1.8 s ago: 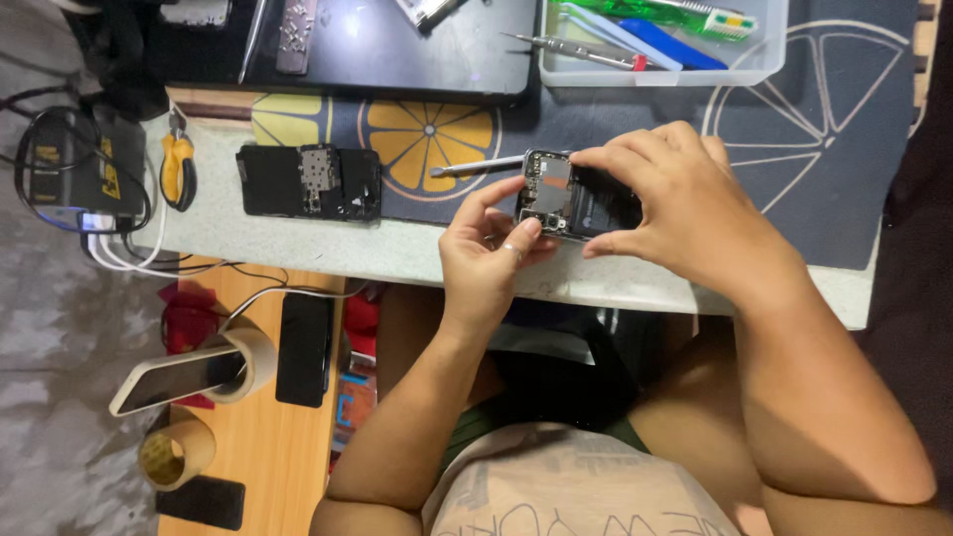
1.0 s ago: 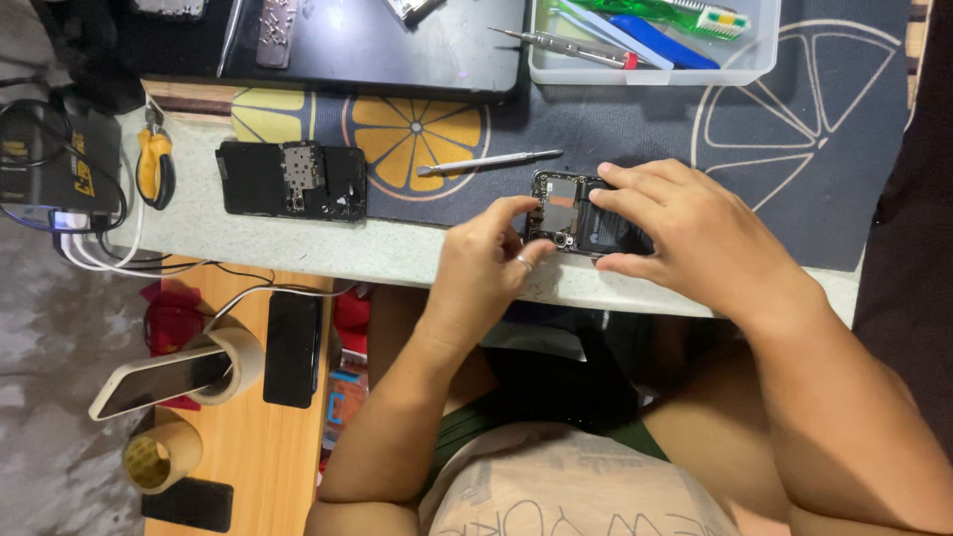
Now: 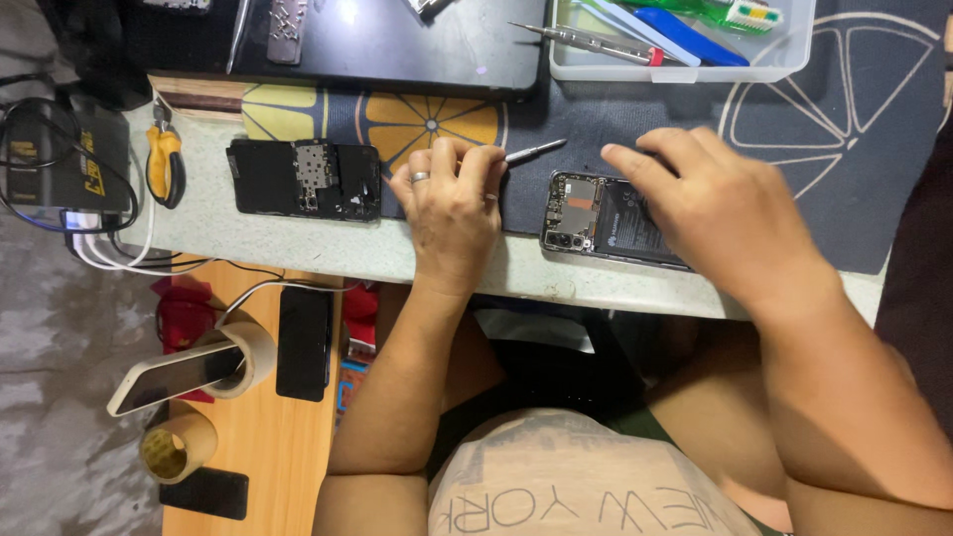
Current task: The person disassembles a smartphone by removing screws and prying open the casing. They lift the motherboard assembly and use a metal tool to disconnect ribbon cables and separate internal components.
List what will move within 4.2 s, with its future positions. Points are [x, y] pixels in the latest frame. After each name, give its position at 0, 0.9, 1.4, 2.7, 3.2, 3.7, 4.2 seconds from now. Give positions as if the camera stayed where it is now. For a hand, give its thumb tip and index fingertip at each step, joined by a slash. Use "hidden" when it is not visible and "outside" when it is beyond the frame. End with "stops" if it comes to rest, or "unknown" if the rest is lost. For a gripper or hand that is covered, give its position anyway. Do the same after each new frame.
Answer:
right hand: [657, 183]/[607, 146] [679, 224]/[611, 196] [656, 220]/[604, 175] [662, 212]/[615, 163] [640, 226]/[632, 173] [624, 269]/[630, 172] [622, 268]/[621, 165]

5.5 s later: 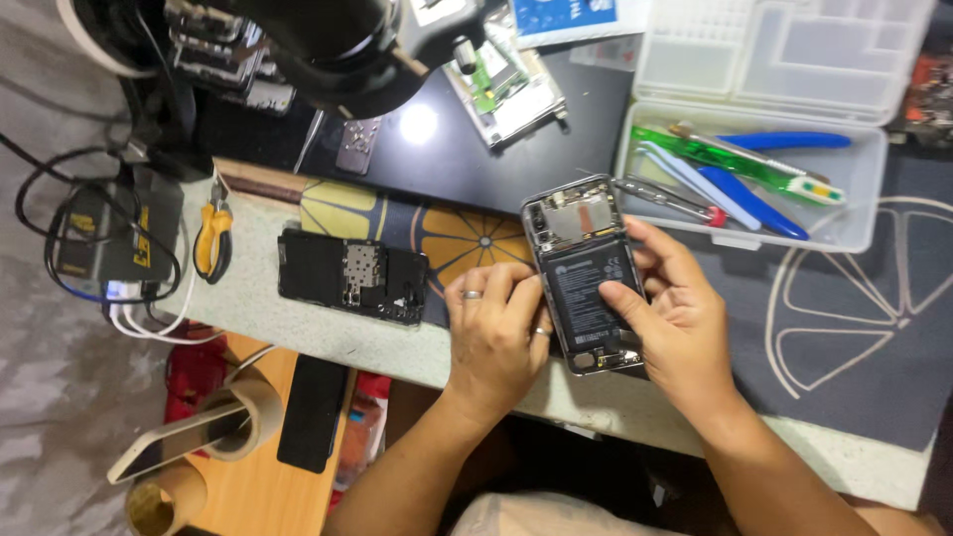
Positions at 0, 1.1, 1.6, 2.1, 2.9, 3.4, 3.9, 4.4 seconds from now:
left hand: [550, 306]/[543, 281] [539, 305]/[535, 277] [535, 309]/[537, 280] stops
right hand: [604, 291]/[628, 222] [595, 298]/[624, 246] [594, 306]/[626, 252] [597, 305]/[630, 251] [597, 308]/[631, 255] stops

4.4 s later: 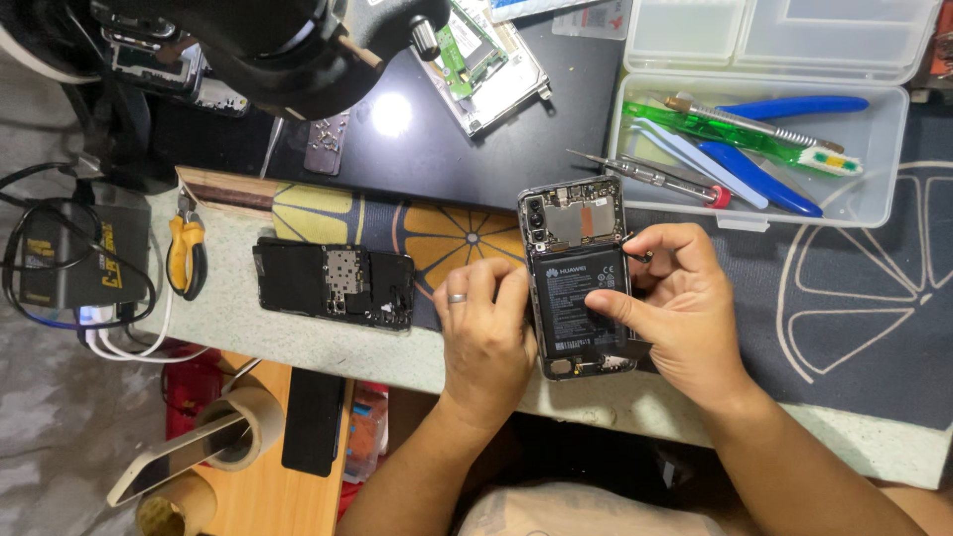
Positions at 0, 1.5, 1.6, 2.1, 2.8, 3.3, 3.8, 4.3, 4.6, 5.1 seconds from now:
opened smartphone with exposed battery: [579, 277] [596, 333] [600, 334] [593, 326] [600, 308] [601, 305] stops
silver craft knife with ribbed handle: [753, 125] [778, 136] [776, 135] [711, 86] [432, 296] [457, 292] [461, 293] [461, 288] [463, 280] [459, 278]
left hand: [525, 300]/[527, 266] [700, 122]/[701, 111] [715, 110]/[712, 103] [675, 68]/[679, 51] [491, 281]/[460, 267] [524, 289]/[495, 274] [524, 286]/[498, 277] [523, 282]/[498, 270] [519, 278]/[492, 263] [513, 274]/[490, 261]
right hand: [595, 299]/[632, 246] [601, 340]/[622, 292] [602, 339]/[624, 292] [604, 337]/[624, 288] [617, 321]/[646, 271] [615, 319]/[653, 275] [616, 320]/[653, 276] [616, 319]/[653, 275] [622, 318]/[661, 274] [623, 318]/[662, 274]

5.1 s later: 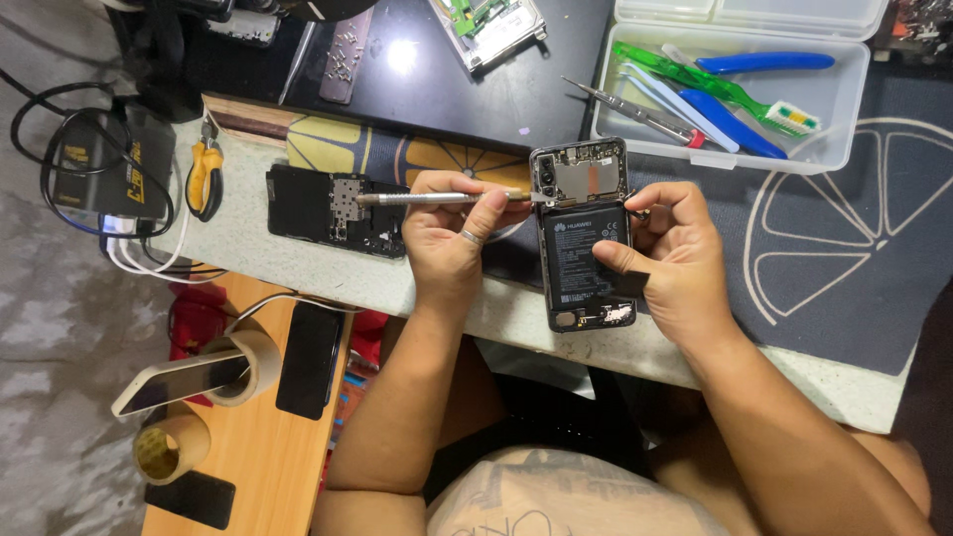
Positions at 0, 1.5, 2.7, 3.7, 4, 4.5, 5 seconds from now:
silver craft knife with ribbed handle: [448, 198] [454, 206] [450, 229] [484, 265] [497, 264] [503, 266] [525, 291]
left hand: [498, 198]/[478, 186] [506, 207]/[484, 194] [501, 210]/[489, 191] [531, 237]/[498, 232] [544, 237]/[518, 230] [551, 236]/[522, 227] [562, 245]/[538, 248]
right hand: [598, 248]/[635, 206] [587, 256]/[582, 217] [584, 257]/[574, 218] [594, 247]/[593, 203] stops

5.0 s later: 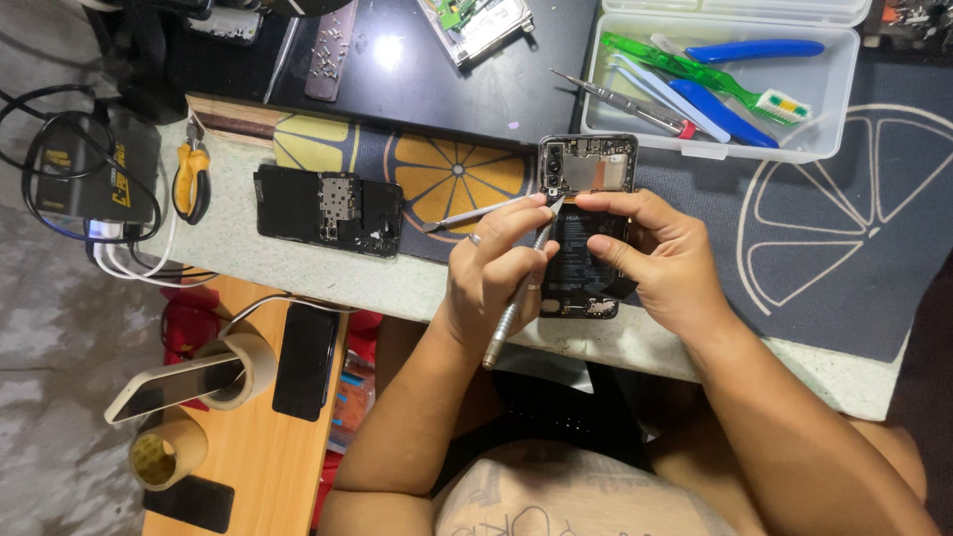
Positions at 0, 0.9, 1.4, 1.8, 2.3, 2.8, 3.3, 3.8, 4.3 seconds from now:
silver craft knife with ribbed handle: [520, 290] [503, 281] [498, 278] [498, 276] [505, 274] [508, 275] [508, 281] [516, 279] [515, 278]
left hand: [557, 242]/[532, 247] [537, 236]/[511, 240] [537, 233]/[506, 237] [539, 239]/[508, 240] [544, 232]/[513, 233] [542, 234]/[518, 235] stops

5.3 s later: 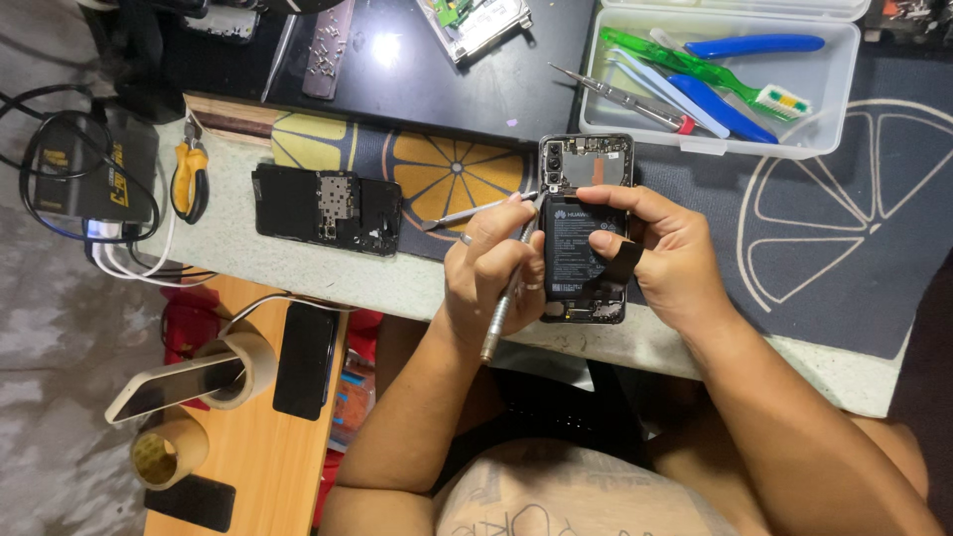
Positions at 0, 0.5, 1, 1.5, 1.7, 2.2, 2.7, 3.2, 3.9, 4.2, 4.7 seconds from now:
silver craft knife with ribbed handle: [512, 280] [511, 276] [495, 280] [485, 170] [491, 166] [500, 166] [447, 160] [478, 242] [490, 250] [491, 250] [480, 239]
left hand: [543, 235]/[520, 236] [545, 230]/[519, 234] [528, 233]/[509, 236] [524, 193]/[519, 192] [541, 197]/[526, 191] [532, 194]/[520, 206] [479, 197]/[491, 213] [524, 206]/[518, 175] [539, 215]/[531, 195] [542, 213]/[534, 194] [529, 212]/[527, 191]

